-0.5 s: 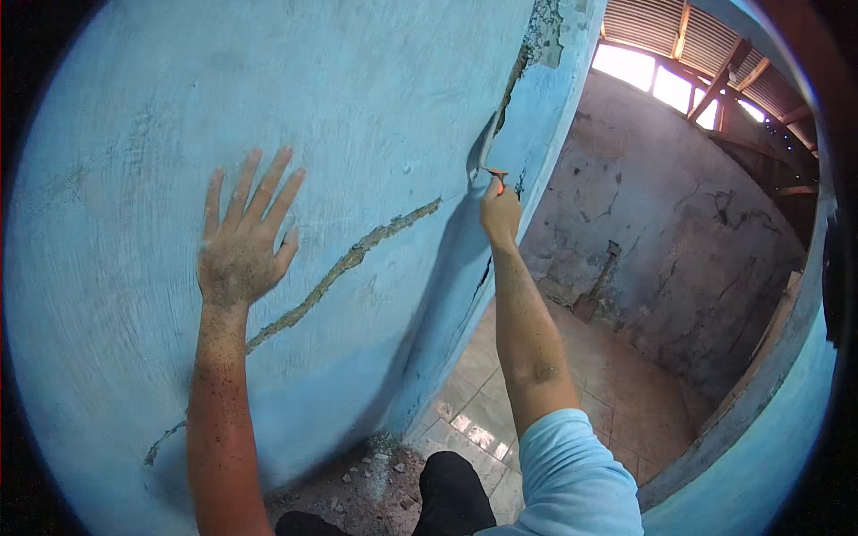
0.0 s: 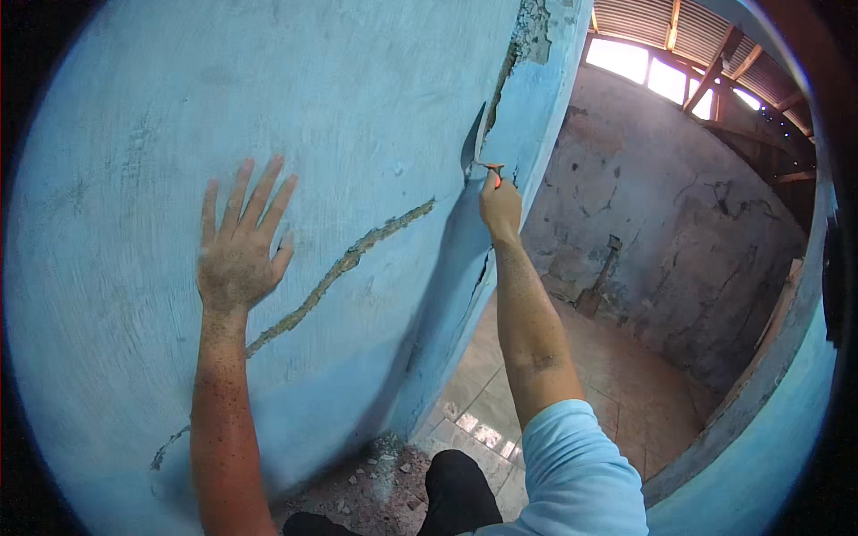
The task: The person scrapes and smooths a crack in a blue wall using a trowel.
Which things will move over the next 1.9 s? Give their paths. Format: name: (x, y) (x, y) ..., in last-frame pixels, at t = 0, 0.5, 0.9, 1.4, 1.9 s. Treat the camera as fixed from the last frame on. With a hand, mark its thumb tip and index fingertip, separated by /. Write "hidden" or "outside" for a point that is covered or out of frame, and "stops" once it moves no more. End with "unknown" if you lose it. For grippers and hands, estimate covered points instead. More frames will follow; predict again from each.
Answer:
metal trowel with orange handle: (481, 157) (486, 174) (470, 191) (467, 194) (465, 205)
right hand: (486, 170)/(493, 179) (485, 181)/(485, 187) (476, 209)/(481, 218) (469, 213)/(475, 220) (469, 220)/(471, 235)

